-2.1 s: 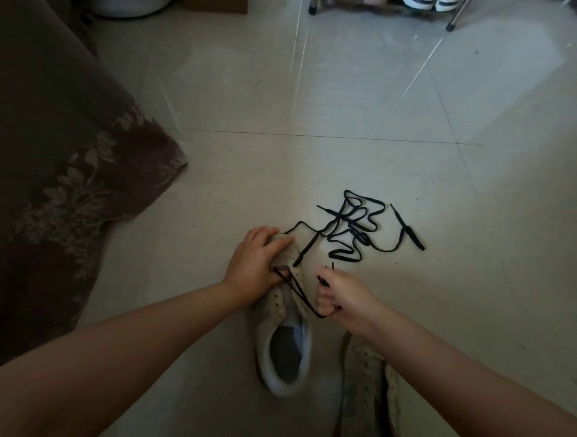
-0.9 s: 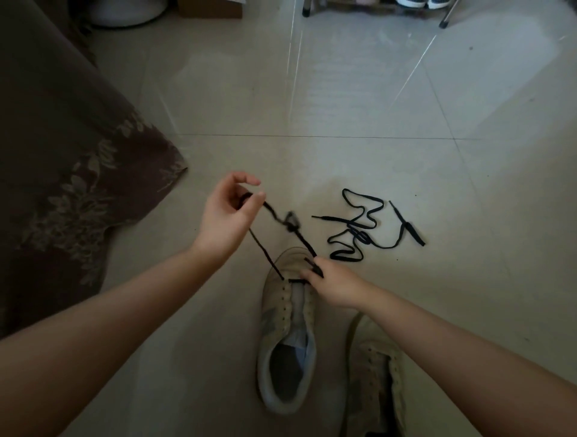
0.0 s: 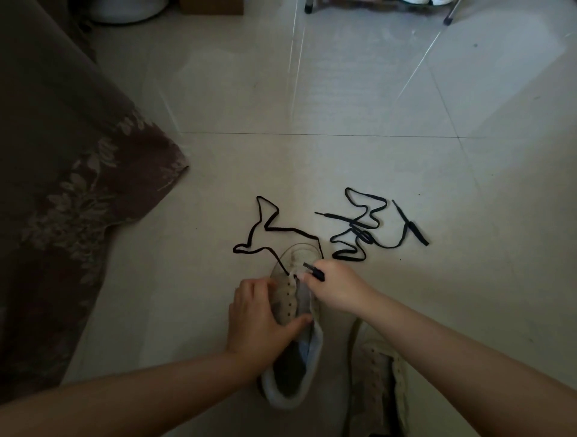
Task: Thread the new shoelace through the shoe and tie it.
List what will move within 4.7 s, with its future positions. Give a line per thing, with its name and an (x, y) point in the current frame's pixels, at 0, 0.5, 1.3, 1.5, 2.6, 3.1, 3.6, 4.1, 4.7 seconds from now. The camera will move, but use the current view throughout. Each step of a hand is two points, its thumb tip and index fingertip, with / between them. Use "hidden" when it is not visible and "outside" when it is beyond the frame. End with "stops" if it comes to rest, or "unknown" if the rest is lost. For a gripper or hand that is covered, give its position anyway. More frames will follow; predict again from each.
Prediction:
off-white sneaker: (296, 324) (298, 321) (296, 321) (294, 312) (291, 293) (297, 294) (297, 293) (294, 294) (292, 295)
black flat shoelace: (269, 229) (290, 243) (329, 274) (337, 275) (304, 270) (322, 280) (327, 291) (335, 303) (303, 285)
left hand: (311, 314)/(280, 277) (309, 284)/(283, 247) (308, 279)/(313, 224) (313, 272)/(299, 210) (311, 251)/(290, 210) (309, 266)/(296, 217) (312, 266)/(289, 216) (309, 271)/(296, 226) (305, 275)/(298, 236)
right hand: (298, 271)/(312, 284) (296, 265)/(300, 278) (325, 232)/(328, 254) (326, 228)/(344, 252) (291, 309)/(323, 323) (319, 279)/(328, 299) (304, 259)/(303, 249) (298, 263)/(312, 270) (293, 290)/(299, 300)

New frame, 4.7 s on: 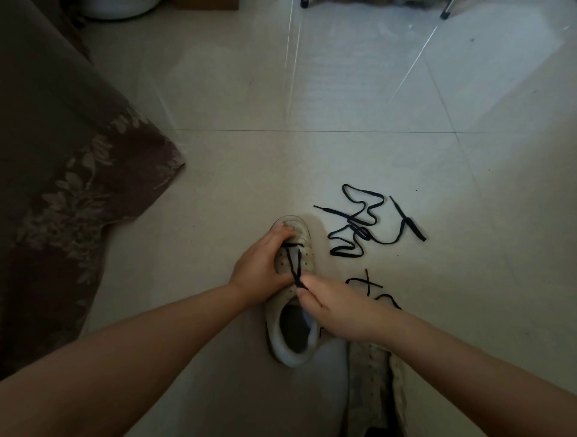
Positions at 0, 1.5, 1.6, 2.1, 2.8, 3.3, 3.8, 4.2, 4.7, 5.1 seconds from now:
off-white sneaker: (290, 292) (292, 287) (292, 287) (294, 289) (294, 289) (294, 289) (300, 290) (300, 289) stops
black flat shoelace: (300, 281) (302, 294) (302, 291) (296, 251) (296, 251) (295, 252) (299, 247) (301, 246) (301, 245) (307, 254)
left hand: (303, 272)/(295, 232) (289, 294)/(293, 227) (290, 288)/(292, 226) (249, 200)/(259, 200) (262, 207)/(267, 217) (284, 243)/(282, 246) (297, 253)/(297, 248) (301, 252)/(301, 248) (267, 236)/(274, 236) (258, 258)/(256, 267)
right hand: (291, 287)/(297, 297) (294, 261)/(296, 253) (284, 263)/(294, 267) (323, 219)/(322, 238) (325, 227)/(322, 241) (329, 215)/(320, 223) (315, 241)/(315, 237) (303, 246)/(308, 242) (308, 245)/(315, 243) (316, 246)/(320, 242)

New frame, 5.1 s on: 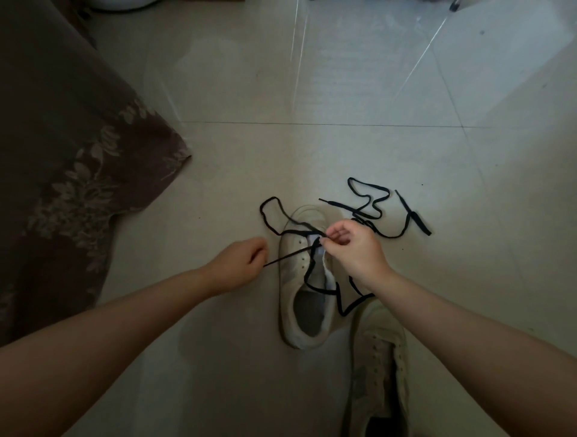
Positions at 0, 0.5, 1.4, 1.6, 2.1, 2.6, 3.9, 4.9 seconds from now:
off-white sneaker: (306, 276) (308, 274) (317, 274) (319, 276) (316, 274) (319, 276) (322, 279) (322, 279)
black flat shoelace: (312, 246) (315, 244) (330, 247) (331, 249) (324, 245) (322, 246) (331, 249) (326, 239)
left hand: (264, 249)/(262, 258) (303, 243)/(294, 242) (314, 241)/(307, 230) (326, 239)/(319, 233) (247, 252)/(244, 252) (297, 252)/(286, 254) (275, 314)/(280, 314) (328, 219)/(322, 212)
right hand: (321, 238)/(325, 234) (323, 235)/(328, 232) (341, 241)/(347, 237) (340, 243)/(344, 237) (336, 241)/(340, 234) (334, 243)/(345, 230) (339, 224)/(337, 242) (345, 217)/(340, 223)

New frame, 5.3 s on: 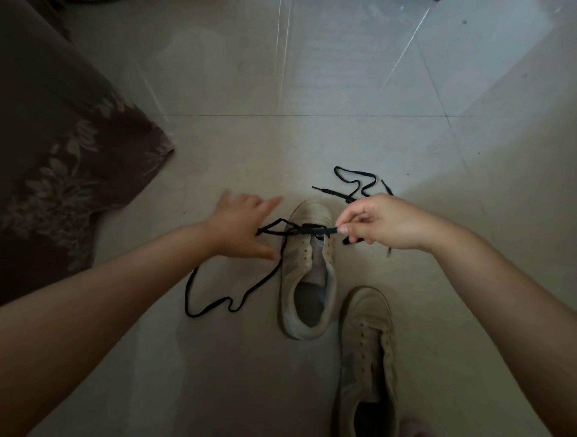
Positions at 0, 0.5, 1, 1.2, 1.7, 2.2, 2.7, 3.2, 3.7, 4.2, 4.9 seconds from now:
off-white sneaker: (308, 268) (308, 268) (308, 268) (308, 268) (307, 269) (307, 268) (307, 269) (307, 272) (305, 276) (298, 278) (305, 272)
black flat shoelace: (307, 231) (304, 228) (286, 244) (290, 227) (296, 228) (300, 222) (302, 224) (298, 228) (297, 229) (298, 236) (298, 233)
left hand: (277, 250)/(276, 199) (278, 225)/(275, 233) (312, 212)/(313, 213) (295, 191)/(290, 208) (292, 230)/(290, 231) (294, 224)/(295, 224) (296, 224)/(298, 224) (289, 232)/(293, 235) (294, 231)/(291, 235) (289, 233)/(279, 239) (288, 233)/(275, 238)
right hand: (335, 229)/(333, 232) (338, 226)/(337, 231) (307, 224)/(307, 220) (300, 202)/(305, 188) (301, 231)/(307, 216) (314, 232)/(315, 228) (308, 234)/(309, 233) (302, 243)/(299, 232) (299, 242)/(297, 236) (314, 232)/(318, 237) (357, 223)/(351, 234)

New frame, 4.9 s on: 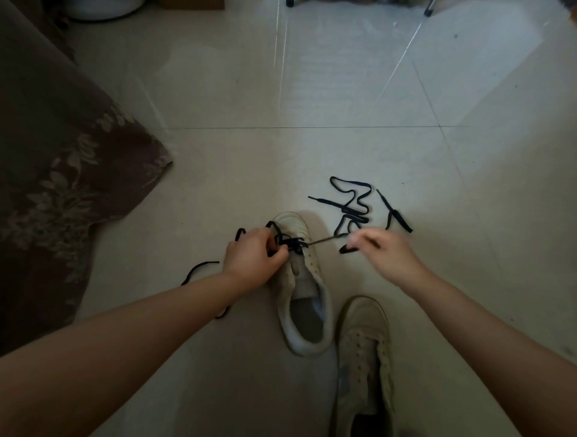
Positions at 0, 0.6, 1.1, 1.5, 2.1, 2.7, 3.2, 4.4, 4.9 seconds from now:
off-white sneaker: (300, 282) (301, 282) (300, 283) (299, 282) (293, 285) (290, 289) (288, 291) (282, 289) (281, 288)
black flat shoelace: (294, 243) (294, 247) (295, 248) (293, 249) (304, 248) (307, 252) (302, 253) (296, 257) (293, 260)
left hand: (284, 243)/(271, 248) (285, 244)/(271, 243) (285, 243)/(271, 242) (286, 246)/(259, 215) (286, 243)/(270, 212) (296, 264)/(282, 233) (294, 264)/(282, 232) (285, 253)/(278, 241) (264, 267)/(254, 276)
right hand: (352, 233)/(346, 244) (319, 265)/(333, 271) (333, 210)/(342, 229) (336, 268)/(339, 275) (399, 215)/(415, 229) (363, 228)/(368, 240) (312, 275)/(323, 278) (308, 291)/(329, 297) (345, 289)/(348, 270)

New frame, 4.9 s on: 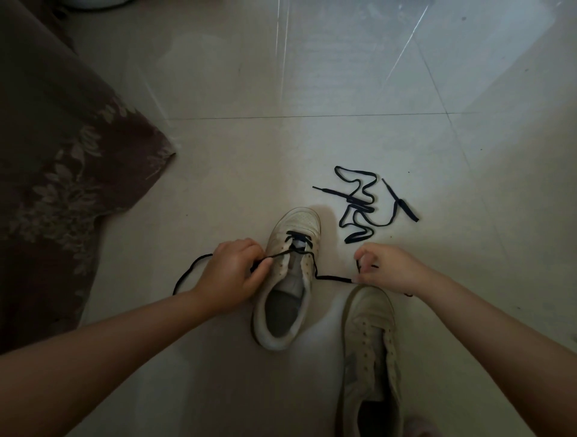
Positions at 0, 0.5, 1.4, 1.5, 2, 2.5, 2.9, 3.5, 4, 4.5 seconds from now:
left hand: (270, 257)/(260, 266) (237, 230)/(238, 215) (283, 265)/(282, 266) (285, 265)/(284, 265) (302, 253)/(304, 236) (306, 253)/(306, 242) (296, 254)/(299, 255) (266, 276)/(251, 284) (247, 263)/(240, 258) (268, 253)/(270, 253)
right hand: (351, 279)/(354, 260) (367, 268)/(362, 262) (357, 260)/(347, 252) (352, 261)/(346, 257) (320, 261)/(312, 258) (314, 251)/(309, 250) (299, 256)/(315, 251) (304, 262)/(319, 254) (302, 263)/(316, 256) (309, 264)/(320, 257)

